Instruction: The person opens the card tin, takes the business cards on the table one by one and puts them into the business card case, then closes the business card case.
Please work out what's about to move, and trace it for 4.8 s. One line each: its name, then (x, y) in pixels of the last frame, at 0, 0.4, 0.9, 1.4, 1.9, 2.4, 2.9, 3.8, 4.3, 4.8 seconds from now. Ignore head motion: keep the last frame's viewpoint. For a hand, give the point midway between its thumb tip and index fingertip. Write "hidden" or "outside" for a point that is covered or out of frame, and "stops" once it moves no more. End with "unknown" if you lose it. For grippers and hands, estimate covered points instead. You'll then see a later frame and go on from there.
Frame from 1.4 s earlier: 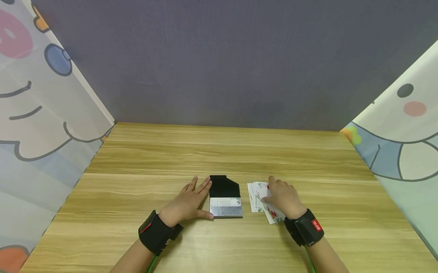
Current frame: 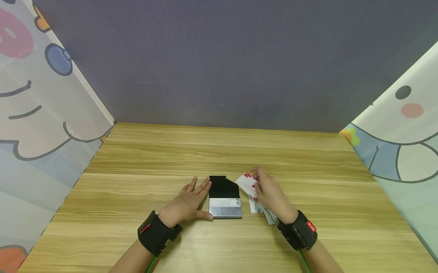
white business card with red flowers: (249, 185) (236, 187) (228, 189) (225, 194) (224, 195) (224, 199) (223, 203) stops
right hand: (254, 180) (243, 188) (234, 191) (232, 198) (231, 196) (227, 200) (228, 207) (256, 194) (267, 196) (268, 200)

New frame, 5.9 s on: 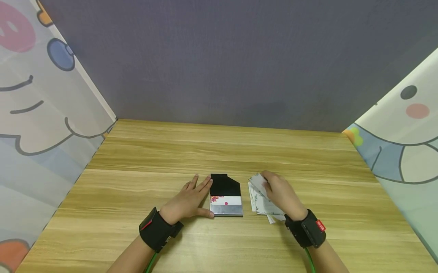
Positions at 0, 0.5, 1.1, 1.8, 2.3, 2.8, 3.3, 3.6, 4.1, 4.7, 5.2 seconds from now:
white business card with green leaf pattern: (261, 187) (248, 183) (233, 185) (226, 192) (225, 194) (224, 196) (225, 200) stops
right hand: (264, 183) (252, 179) (237, 186) (229, 189) (230, 193) (229, 197) (228, 199) (228, 200) (235, 197) (261, 200) (268, 208)

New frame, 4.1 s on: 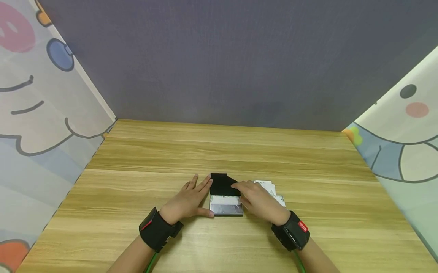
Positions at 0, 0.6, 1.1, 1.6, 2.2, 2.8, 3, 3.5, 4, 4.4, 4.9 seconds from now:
white business card with green leaf pattern: (279, 201) (279, 201) (268, 203) (268, 204) (262, 195) (254, 186) (248, 186) (234, 186) (227, 190) (225, 193) (225, 195)
right hand: (235, 197) (261, 199) (268, 208) (268, 207) (264, 193) (256, 184) (251, 184) (239, 184) (230, 187) (228, 189) (227, 192)

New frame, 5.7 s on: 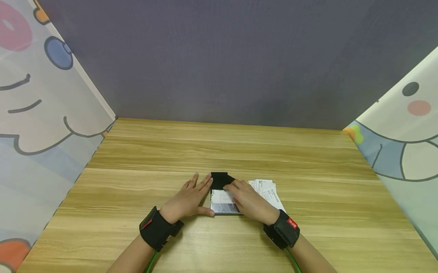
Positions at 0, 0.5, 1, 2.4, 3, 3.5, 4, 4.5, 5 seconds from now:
white business card with gray text: (272, 199) (272, 199) hidden (273, 205) (269, 200) (263, 192) (257, 187) (244, 183) (234, 182)
right hand: (228, 198) (229, 202) (240, 194) (270, 196) (268, 194) (268, 189) (262, 181) (251, 181) (240, 180)

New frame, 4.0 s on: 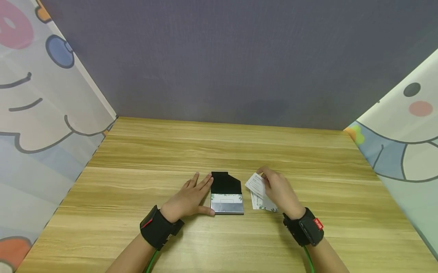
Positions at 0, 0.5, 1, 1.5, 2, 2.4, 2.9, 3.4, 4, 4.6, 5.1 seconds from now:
white business card with gray text: (257, 187) (245, 182) (235, 182) (230, 185) (226, 190) (226, 191) (225, 194) (224, 197) stops
right hand: (263, 180) (251, 181) (240, 180) (235, 184) (232, 189) (231, 188) (231, 193) (229, 196) (229, 196) (246, 189) (262, 187)

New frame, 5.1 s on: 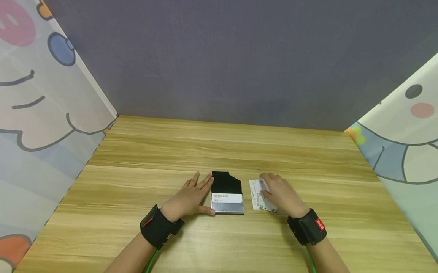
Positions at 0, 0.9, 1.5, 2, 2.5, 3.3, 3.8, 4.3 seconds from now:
white business card with dark floral corners: (268, 199) (268, 199) (268, 194) (266, 192) (261, 189) (257, 187) (253, 181) (239, 180)
right hand: (262, 187) (270, 192) (269, 192) (267, 190) (264, 182) (261, 183) (258, 176) (246, 177)

